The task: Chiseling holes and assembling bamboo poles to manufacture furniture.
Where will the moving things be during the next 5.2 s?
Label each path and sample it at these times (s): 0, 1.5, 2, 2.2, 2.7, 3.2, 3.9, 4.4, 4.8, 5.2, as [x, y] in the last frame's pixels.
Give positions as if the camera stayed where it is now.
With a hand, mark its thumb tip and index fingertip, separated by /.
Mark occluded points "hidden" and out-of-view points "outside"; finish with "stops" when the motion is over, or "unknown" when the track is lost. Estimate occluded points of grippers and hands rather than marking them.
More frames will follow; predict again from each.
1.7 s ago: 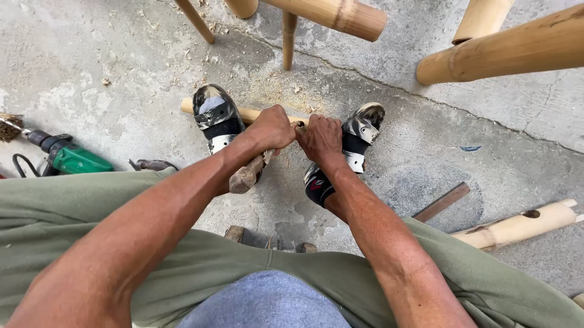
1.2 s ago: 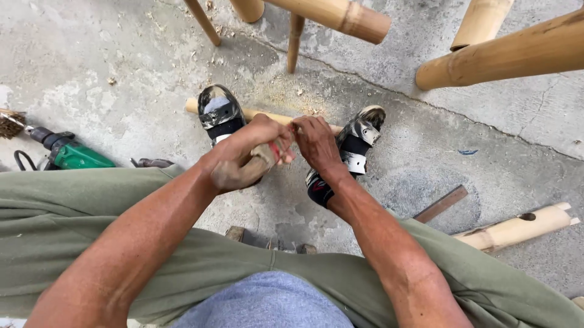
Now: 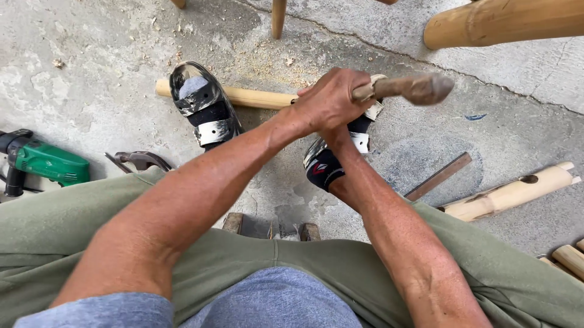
carving knife with long wrapped wooden handle: [360, 93] [296, 41] [312, 96] [282, 81] [274, 75] [266, 36] [296, 50] [321, 94] [316, 56] [301, 63]
left hand: [372, 101]/[362, 106] [313, 31]/[312, 47] [325, 78]/[321, 94] [302, 61]/[303, 75] [292, 60]/[296, 81] [282, 19]/[290, 40] [315, 40]/[307, 63] [345, 100]/[347, 96] [342, 53]/[321, 75] [325, 51]/[316, 75]
right hand: [306, 99]/[309, 98] [297, 81]/[295, 87] [308, 82]/[305, 82] [304, 90]/[300, 90] [301, 92]/[302, 92] [310, 90]/[303, 91] [305, 86]/[301, 85] [306, 97]/[314, 101] [308, 86]/[311, 92] [301, 83]/[302, 91]

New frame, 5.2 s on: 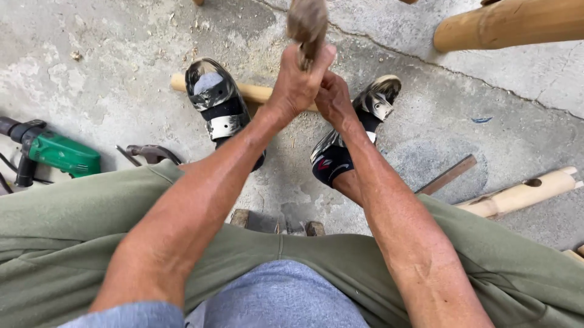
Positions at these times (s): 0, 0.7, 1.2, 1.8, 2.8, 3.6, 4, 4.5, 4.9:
carving knife with long wrapped wooden handle: [306, 60] [246, 75] [364, 78] [330, 61] [256, 61] [350, 55] [372, 54] [331, 45] [263, 46]
left hand: [331, 48]/[320, 72] [251, 50]/[267, 76] [373, 93]/[361, 85] [343, 53]/[337, 58] [264, 41]/[276, 55] [367, 63]/[346, 64] [382, 63]/[365, 67] [341, 36]/[335, 42] [263, 27]/[270, 43]
right hand: [304, 80]/[304, 89] [293, 93]/[292, 95] [318, 92]/[319, 90] [304, 90]/[309, 82] [296, 83]/[292, 92] [332, 75]/[326, 89] [330, 73]/[334, 67] [300, 78]/[309, 63] [293, 78]/[293, 82]

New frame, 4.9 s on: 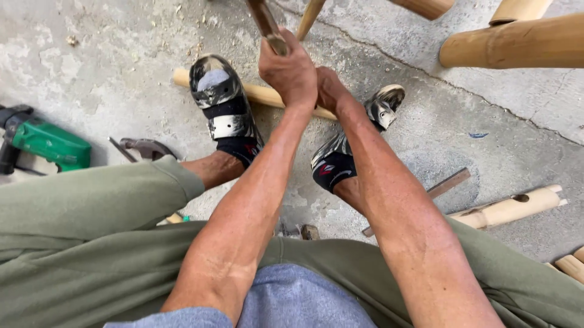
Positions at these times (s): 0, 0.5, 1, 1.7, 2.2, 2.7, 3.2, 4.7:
carving knife with long wrapped wooden handle: [278, 46] [265, 38] [333, 29] [393, 67] [379, 46] [257, 29] [313, 17] [339, 50]
left hand: [285, 28]/[289, 45] [283, 23]/[290, 42] [360, 35]/[348, 47] [405, 80]/[390, 82] [388, 44]/[379, 55] [273, 15]/[280, 23] [335, 12]/[332, 32] [356, 44]/[349, 51]
right hand: [302, 81]/[302, 85] [309, 82]/[307, 91] [331, 80]/[322, 86] [344, 74]/[337, 76] [328, 84]/[321, 78] [309, 77]/[301, 81] [329, 75]/[318, 80] [314, 81]/[318, 69]

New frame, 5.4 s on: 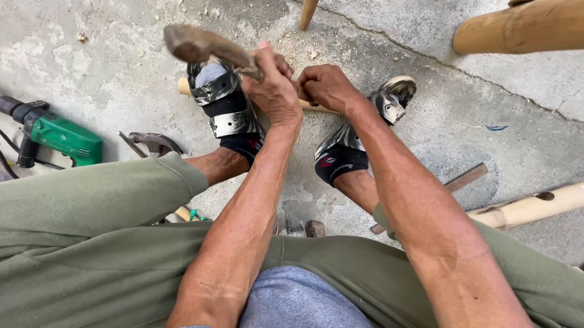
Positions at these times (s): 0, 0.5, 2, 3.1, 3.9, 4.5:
carving knife with long wrapped wooden handle: [254, 71] [325, 82] [325, 188] [267, 184] [272, 170] [280, 133]
short pale bamboo pole with two holes: [272, 98] [272, 98] [278, 108] [283, 110] [278, 106] [271, 102]
left hand: [266, 51]/[277, 67] [349, 115]/[333, 49] [321, 144]/[325, 150] [297, 145]/[288, 140] [303, 144]/[305, 136] [309, 109]/[310, 114]
right hand: [307, 88]/[302, 93] [306, 106]/[310, 94] [308, 134]/[321, 104] [299, 126]/[329, 106] [300, 131]/[327, 105] [311, 120]/[327, 112]

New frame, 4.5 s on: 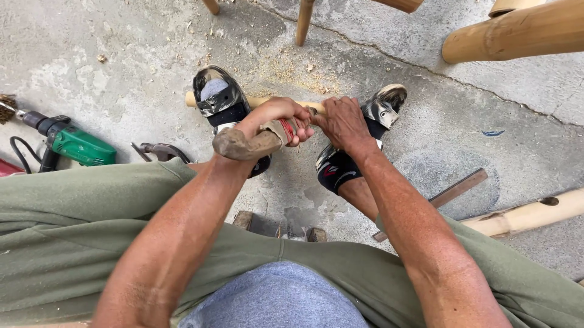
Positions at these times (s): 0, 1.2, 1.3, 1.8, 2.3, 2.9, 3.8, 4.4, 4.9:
carving knife with long wrapped wooden handle: [278, 133] [280, 146] [280, 151] [281, 177] [214, 153] [156, 133] [147, 136] [127, 133] [127, 133]
short pale bamboo pole with two holes: [272, 106] [270, 108] [273, 109] [277, 107] [272, 101] [98, 68] [152, 89] [265, 104] [287, 102]
bamboo crossbar with two thin spokes: [392, 3] [392, 3] [392, 3] [392, 3] [392, 3] [392, 3] [392, 3] outside outside
left hand: [305, 110]/[306, 115] [308, 131]/[309, 130] [309, 133]/[313, 133] [298, 136]/[299, 145] outside [155, 141]/[137, 142] [129, 136]/[121, 139] outside outside
right hand: [309, 123]/[326, 115] [308, 120]/[328, 113] [308, 119]/[328, 113] [316, 126]/[323, 106] [323, 121]/[321, 101] [145, 127]/[173, 112] [186, 100]/[209, 118] [317, 128]/[325, 108] [337, 127]/[343, 102]

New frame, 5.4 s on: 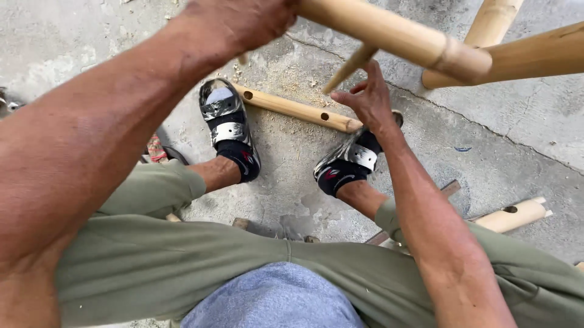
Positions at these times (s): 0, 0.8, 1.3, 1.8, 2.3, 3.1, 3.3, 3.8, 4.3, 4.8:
bamboo crossbar with two thin spokes: [302, 12] [319, 47] [325, 65] [317, 64] [298, 75] [293, 96] [286, 118] [286, 117] [281, 95] [289, 116]
right hand: [329, 98]/[358, 58] [332, 117]/[335, 106] [329, 126]/[339, 118] [389, 1]/[387, 2] [367, 29]/[376, 22] [360, 130]/[377, 95] [371, 134]/[381, 100] [342, 55]/[352, 22] [353, 108]/[365, 96] [353, 112]/[366, 102]

